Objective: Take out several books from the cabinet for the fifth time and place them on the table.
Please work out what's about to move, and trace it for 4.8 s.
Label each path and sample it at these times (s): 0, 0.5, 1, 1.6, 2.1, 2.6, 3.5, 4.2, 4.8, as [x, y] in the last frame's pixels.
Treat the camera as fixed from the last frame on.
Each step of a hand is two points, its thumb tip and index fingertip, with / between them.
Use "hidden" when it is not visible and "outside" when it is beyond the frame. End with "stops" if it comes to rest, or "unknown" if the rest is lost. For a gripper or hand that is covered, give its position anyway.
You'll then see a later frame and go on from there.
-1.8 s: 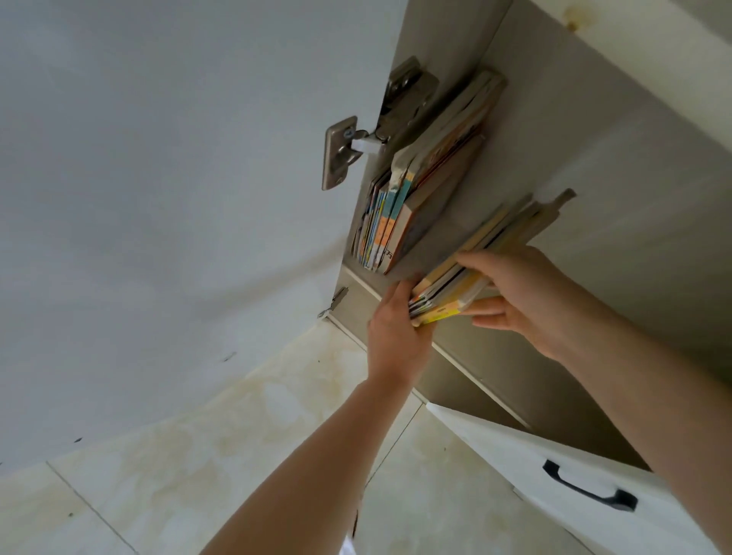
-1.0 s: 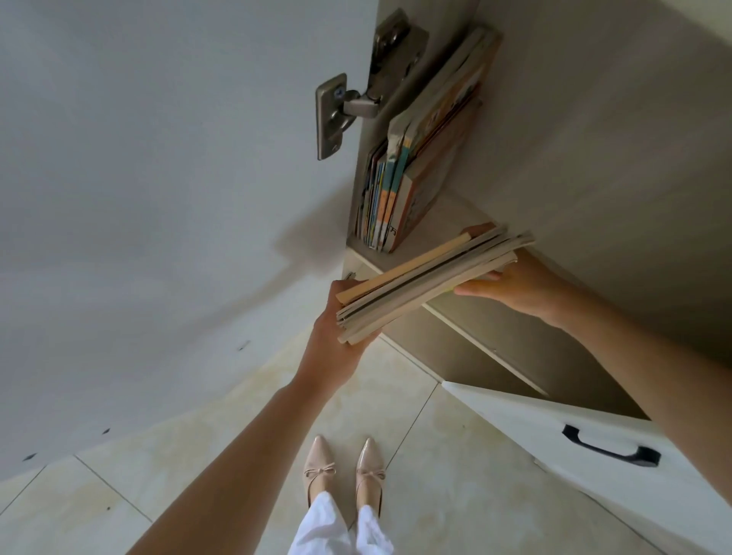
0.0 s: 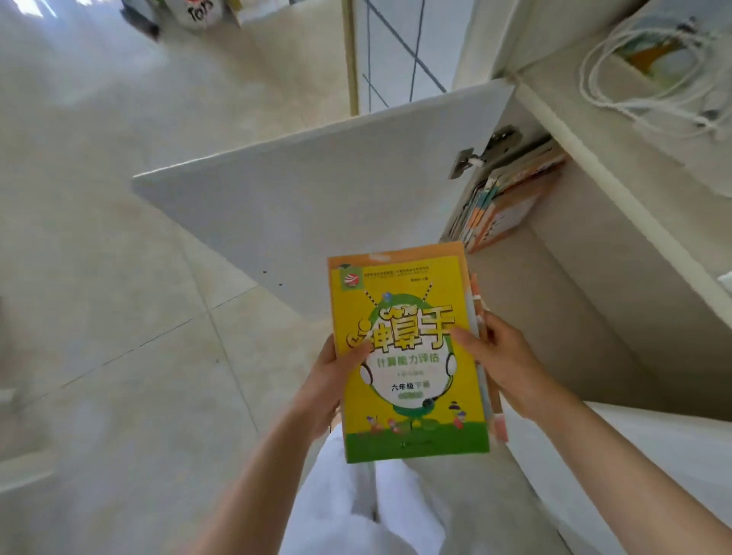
stack of books with yellow cover: [408, 352] outside outside outside hidden hidden outside outside outside
left hand: [371, 342]/[372, 328] outside outside outside outside outside outside outside outside
right hand: [454, 330]/[449, 318] [213, 476]/[191, 384] outside outside outside outside outside outside outside

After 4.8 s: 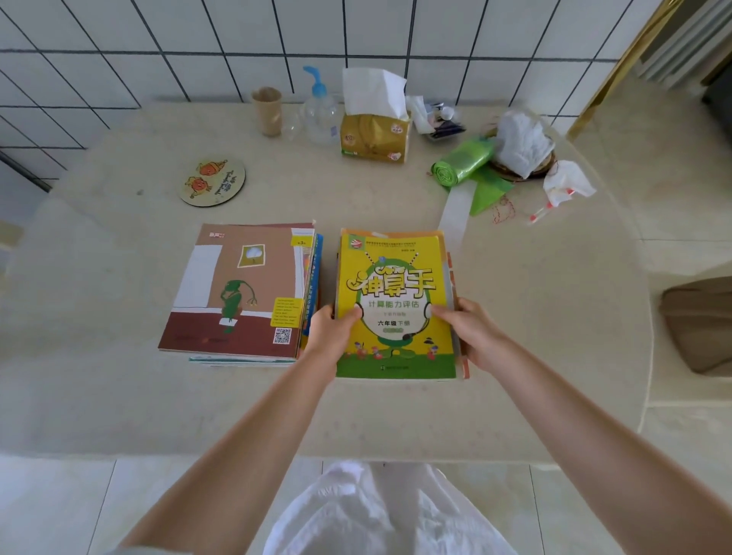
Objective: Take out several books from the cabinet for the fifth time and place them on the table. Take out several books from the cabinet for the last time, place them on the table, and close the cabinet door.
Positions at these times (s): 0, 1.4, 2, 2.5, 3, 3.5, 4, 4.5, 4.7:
stack of books with yellow cover: [396, 306] [393, 309] [387, 323] hidden hidden hidden hidden hidden hidden
left hand: [357, 305]/[359, 308] [380, 332]/[361, 285] [486, 475]/[518, 459] outside outside unknown
right hand: [429, 306]/[431, 305] [441, 339]/[455, 313] [527, 547]/[554, 523] outside unknown

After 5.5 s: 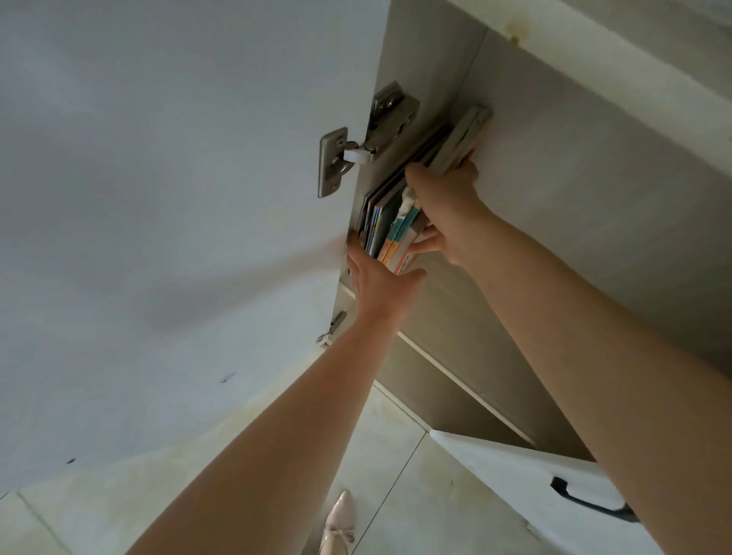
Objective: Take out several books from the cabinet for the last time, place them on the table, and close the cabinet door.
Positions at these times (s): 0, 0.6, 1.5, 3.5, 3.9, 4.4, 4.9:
stack of books with orange cover: [414, 197] [423, 205] [447, 220] [388, 310] [353, 418] outside hidden
left hand: [425, 277]/[371, 233] [420, 287]/[377, 241] [429, 294]/[398, 252] [354, 363]/[335, 327] [353, 533]/[316, 447] unknown
right hand: [407, 177]/[444, 172] [431, 200]/[443, 197] [435, 217]/[481, 211] [406, 337]/[409, 295] [411, 421]/[426, 374] outside unknown

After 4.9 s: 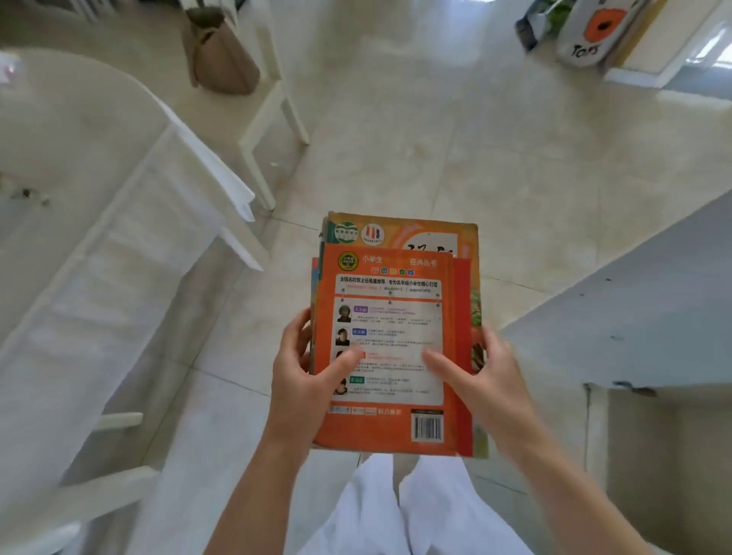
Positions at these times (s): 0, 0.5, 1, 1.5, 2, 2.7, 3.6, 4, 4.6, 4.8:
stack of books with orange cover: [395, 338] [184, 287] [65, 242] outside outside outside outside outside outside outside
left hand: [366, 347]/[326, 309] [180, 320]/[136, 317] [64, 280]/[15, 286] outside outside outside outside outside outside outside
right hand: [423, 353]/[446, 320] [218, 284]/[228, 211] [116, 235]/[102, 191] outside/[22, 166] outside outside outside outside outside outside

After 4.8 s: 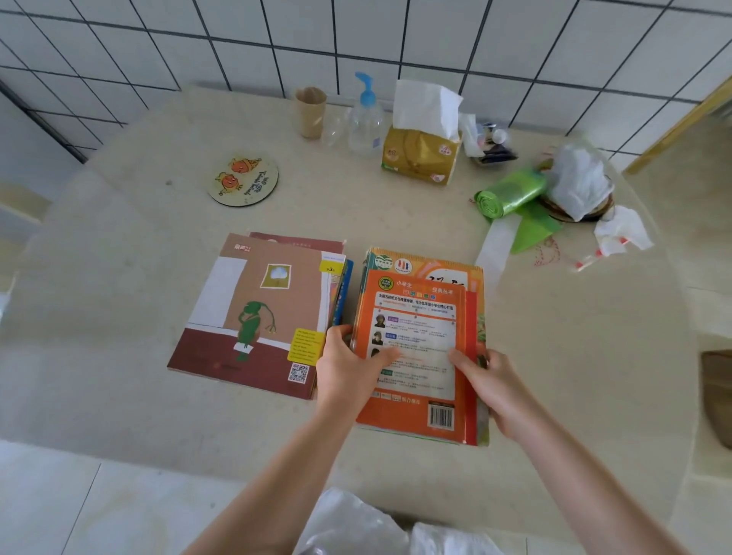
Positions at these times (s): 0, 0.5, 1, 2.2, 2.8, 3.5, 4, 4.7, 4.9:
stack of books with orange cover: [419, 346] [421, 351] [425, 359] hidden hidden hidden hidden hidden hidden
left hand: [396, 344]/[353, 325] [393, 350]/[353, 326] [386, 423]/[348, 383] outside unknown
right hand: [448, 347]/[452, 346] [453, 363]/[465, 351] [483, 481]/[500, 430] outside unknown

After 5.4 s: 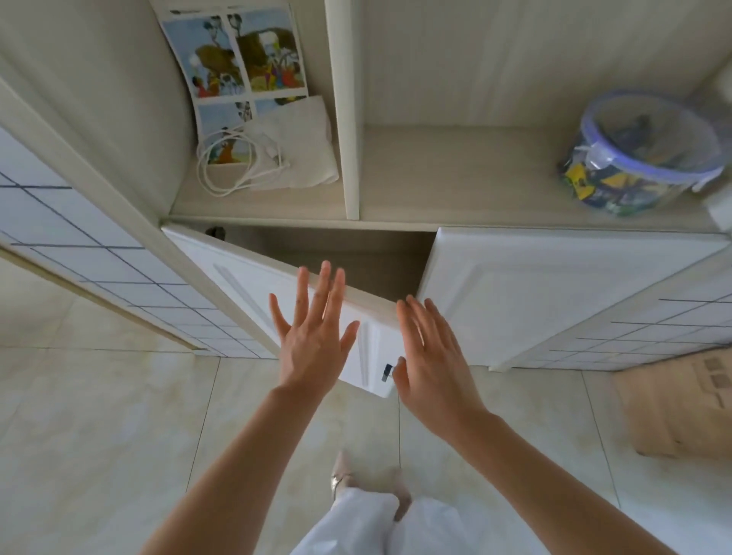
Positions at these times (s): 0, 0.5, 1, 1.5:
white cabinet door: [297, 309] [300, 272] [293, 266] [295, 274]
left hand: [354, 320]/[335, 271] [325, 271]/[330, 235] [311, 271]/[329, 218] [313, 273]/[330, 219]
right hand: [399, 361]/[404, 308] [431, 281]/[427, 239] [424, 286]/[426, 222] [411, 272]/[422, 214]

